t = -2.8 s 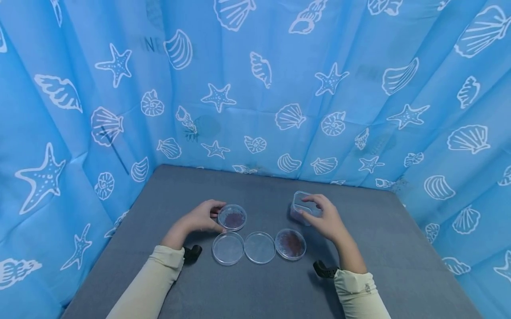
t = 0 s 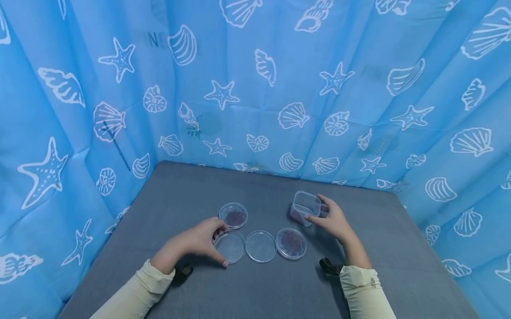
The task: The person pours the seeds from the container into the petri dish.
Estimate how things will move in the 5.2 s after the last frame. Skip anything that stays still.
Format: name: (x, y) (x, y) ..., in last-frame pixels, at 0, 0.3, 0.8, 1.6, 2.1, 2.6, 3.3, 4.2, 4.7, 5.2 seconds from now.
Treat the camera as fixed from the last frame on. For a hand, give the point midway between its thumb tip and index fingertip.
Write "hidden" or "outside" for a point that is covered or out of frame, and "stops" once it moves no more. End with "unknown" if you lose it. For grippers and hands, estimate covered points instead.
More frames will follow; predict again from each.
clear square plastic seed container: (306, 207) (303, 207) (292, 203) (268, 215) (258, 223) (251, 227) (246, 227) (242, 226) stops
right hand: (317, 205) (314, 206) (302, 203) (277, 215) (265, 223) (257, 228) (249, 233) (244, 235) stops

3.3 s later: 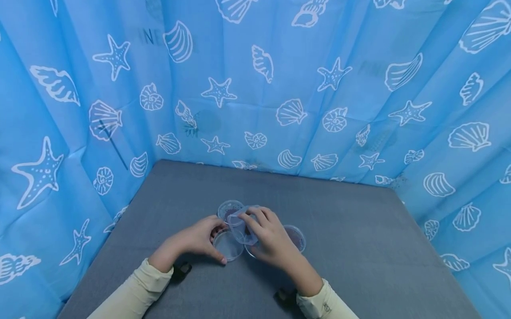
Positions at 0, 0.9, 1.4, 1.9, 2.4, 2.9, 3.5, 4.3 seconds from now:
clear square plastic seed container: (245, 225) (241, 224) (241, 224) (241, 223) (241, 223) (243, 225) (269, 208) (285, 204)
right hand: (248, 231) (242, 233) (242, 232) (240, 233) (240, 233) (247, 230) (278, 205) (296, 200)

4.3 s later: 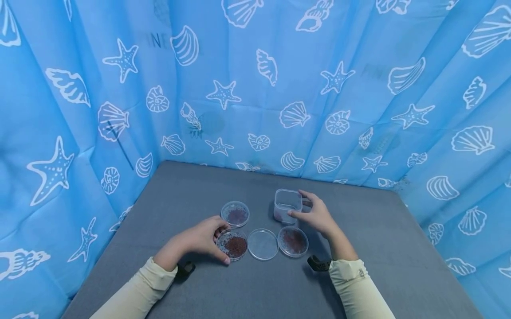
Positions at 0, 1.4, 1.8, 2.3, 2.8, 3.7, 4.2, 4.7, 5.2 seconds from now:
clear round petri dish lid: (263, 244) (264, 244) (264, 244) (263, 245) (262, 242) (256, 237) (240, 243) (231, 243) (229, 244)
right hand: (299, 202) (272, 244) (273, 245) (272, 245) (271, 239) (258, 235) (242, 246) (233, 249) (232, 249)

